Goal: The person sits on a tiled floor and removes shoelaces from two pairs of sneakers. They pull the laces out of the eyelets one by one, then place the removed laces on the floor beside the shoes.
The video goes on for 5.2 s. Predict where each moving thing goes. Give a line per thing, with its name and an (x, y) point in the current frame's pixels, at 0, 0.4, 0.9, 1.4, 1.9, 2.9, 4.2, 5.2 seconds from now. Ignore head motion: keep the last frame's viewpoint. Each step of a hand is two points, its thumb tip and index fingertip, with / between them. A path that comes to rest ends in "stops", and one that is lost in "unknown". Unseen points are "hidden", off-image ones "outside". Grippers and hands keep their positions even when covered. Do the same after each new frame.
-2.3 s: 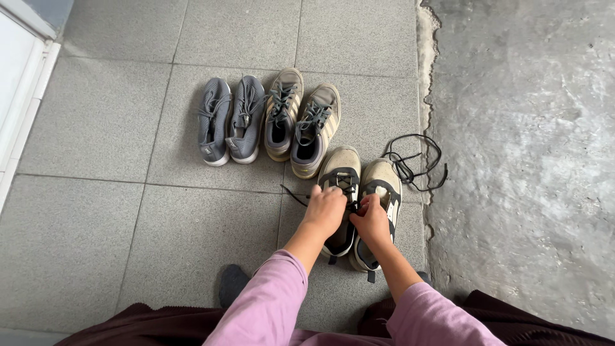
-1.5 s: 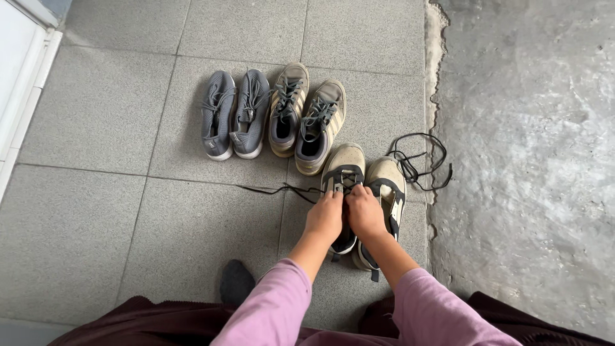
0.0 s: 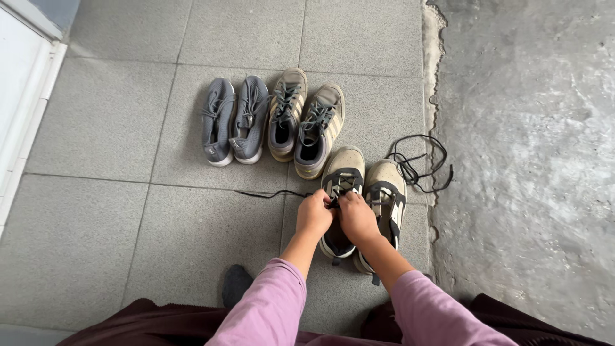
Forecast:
black shoelace: (332, 195) (350, 194) (341, 193) (339, 193) (328, 193) (318, 197) (335, 190) (347, 191)
left hand: (334, 209)/(328, 202) (332, 209)/(333, 191) (341, 198)/(343, 197) (343, 193)/(345, 188) (304, 186)/(308, 179) (285, 192)/(288, 195) (330, 206)/(322, 195) (330, 205)/(322, 192)
right hand: (341, 209)/(340, 202) (390, 189)/(391, 189) (345, 212)/(353, 207) (351, 211)/(359, 204) (355, 210)/(361, 206) (354, 210)/(365, 200) (351, 195)/(353, 196) (380, 189)/(383, 190)

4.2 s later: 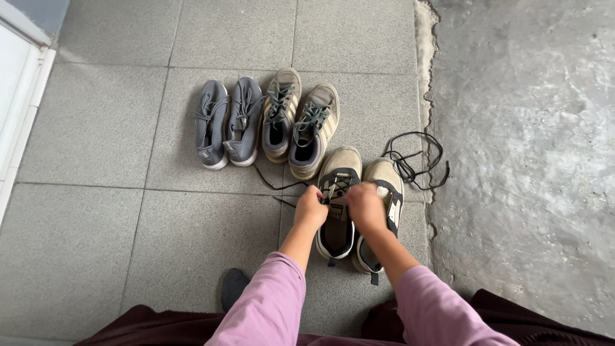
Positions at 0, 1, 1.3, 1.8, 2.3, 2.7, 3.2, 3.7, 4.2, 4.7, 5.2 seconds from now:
black shoelace: (332, 190) (344, 192) (346, 190) (341, 187) (338, 187) (338, 188) (337, 186) (364, 186) (359, 188) (371, 187) (371, 191)
left hand: (328, 207)/(319, 196) (328, 206)/(319, 193) (328, 204)/(325, 192) (336, 195)/(328, 184) (340, 197)/(341, 194) (331, 197)/(326, 202) (330, 196)/(324, 200) (329, 195)/(326, 199) (331, 196)/(325, 201) (328, 195)/(325, 196) (337, 190)/(339, 189)
right hand: (348, 195)/(350, 196) (377, 189)/(380, 189) (393, 190)/(405, 179) (341, 197)/(338, 188) (339, 198)/(338, 193) (344, 192)/(344, 189) (339, 191)/(334, 180) (405, 180)/(407, 181) (336, 196)/(334, 191) (425, 175)/(425, 176) (342, 202)/(358, 191)

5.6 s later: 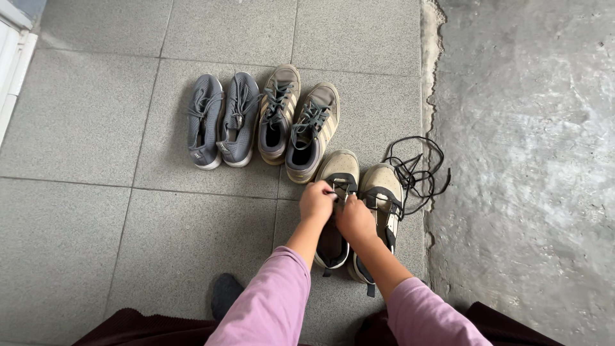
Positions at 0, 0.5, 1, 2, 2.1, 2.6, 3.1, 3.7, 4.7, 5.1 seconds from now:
black shoelace: (365, 197) (365, 198) (337, 194) (325, 191) (323, 190) (345, 186) (334, 184) (330, 184) (315, 184) (303, 182)
left hand: (333, 195)/(329, 192) (339, 198)/(346, 195) (274, 183)/(276, 181) (252, 195)/(254, 194) (270, 199)/(263, 201) (347, 187)/(347, 189) (318, 176)/(316, 176) (320, 185)/(325, 182) (285, 184)/(284, 175) (297, 188)/(289, 195)
right hand: (340, 207)/(351, 205) (347, 206)/(354, 208) (348, 207)/(356, 212) (348, 208)/(358, 211) (347, 208)/(358, 210) (350, 201)/(358, 200) stops

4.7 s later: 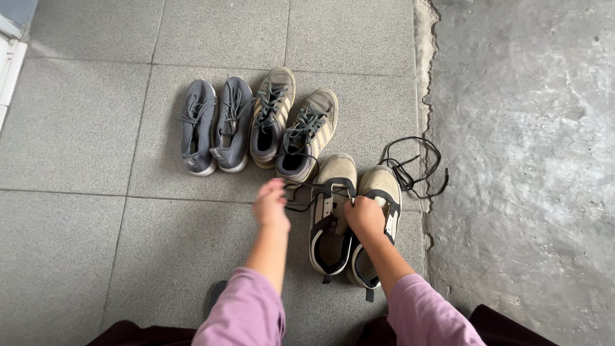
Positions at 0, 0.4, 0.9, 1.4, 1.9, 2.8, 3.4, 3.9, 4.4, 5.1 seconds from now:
black shoelace: (309, 188) (297, 186) (303, 192) (330, 187) (323, 186) (330, 187) (335, 186) (346, 184) (333, 185) (329, 186)
left hand: (279, 189)/(278, 180) (291, 193)/(284, 200) (332, 207)/(329, 193) (329, 201)/(322, 204) stops
right hand: (347, 202)/(356, 209) (347, 203)/(355, 209) (342, 200)/(337, 189) (369, 181)/(371, 183) (343, 193)/(344, 193) (348, 189)/(350, 188) (340, 193)/(342, 180) (356, 190)/(355, 191) (336, 191)/(336, 183) (337, 193)/(338, 192)

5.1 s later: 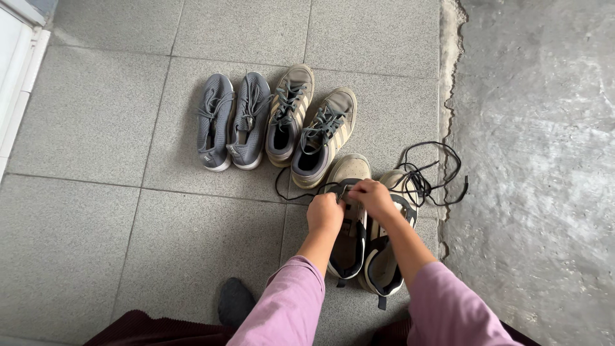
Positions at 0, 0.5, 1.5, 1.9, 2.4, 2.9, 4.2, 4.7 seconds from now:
black shoelace: (344, 188) (366, 188) (380, 198) (378, 195) (378, 192) (379, 191) (387, 194) (353, 191)
left hand: (343, 201)/(335, 204) (338, 201)/(332, 205) (345, 202)/(337, 206) (345, 200)/(336, 204) (343, 202)/(337, 204) (345, 198)/(336, 203) (362, 195)/(347, 194) (287, 170)/(291, 175)
right hand: (352, 196)/(353, 195) (398, 189)/(396, 190) (390, 171)/(400, 169) (352, 197)/(352, 192) (390, 189)/(391, 191) (354, 196)/(361, 191) (353, 209)/(364, 209) (356, 206)/(364, 211)

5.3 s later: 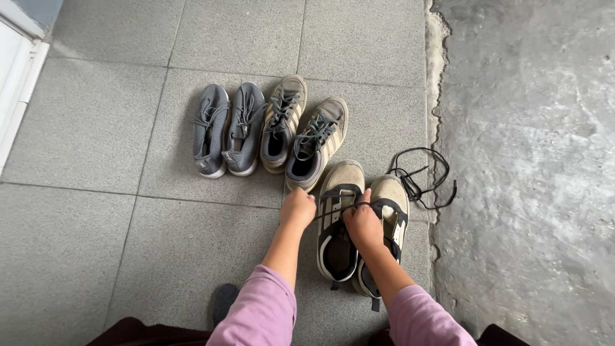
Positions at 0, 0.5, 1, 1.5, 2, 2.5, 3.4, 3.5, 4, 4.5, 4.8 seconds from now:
black shoelace: (344, 208) (345, 204) (392, 188) (406, 172) (417, 195) stops
beige and black sneaker: (340, 220) (338, 220) (338, 221) (339, 221) (368, 245) stops
gray sneaker with beige stripes: (283, 123) (283, 123) (283, 123) (283, 123) (283, 123) (285, 126) (295, 196) (297, 198) (291, 205) (275, 219) (275, 219)
gray sneaker with beige stripes: (316, 144) (316, 144) (316, 144) (316, 144) (316, 144) (322, 144) (330, 179) (336, 187) (330, 202) (320, 213) (320, 217)
left hand: (314, 196)/(308, 200) (312, 191)/(310, 195) (365, 186)/(374, 177) (338, 215)/(324, 202) (323, 193)/(320, 187) (290, 161)/(289, 142) (306, 244)/(314, 238) (301, 245)/(310, 239) (301, 255)/(301, 249) (316, 228)/(309, 223) (317, 226)/(313, 222)
right hand: (350, 210)/(372, 189) (352, 208)/(359, 191) (394, 177)/(393, 173) (393, 200)/(416, 173) (335, 230)/(342, 199) (300, 199)/(300, 166) (325, 233)/(333, 225) (323, 241)/(331, 234) (329, 266)/(332, 256) (313, 273)/(321, 262) (326, 229)/(327, 216)

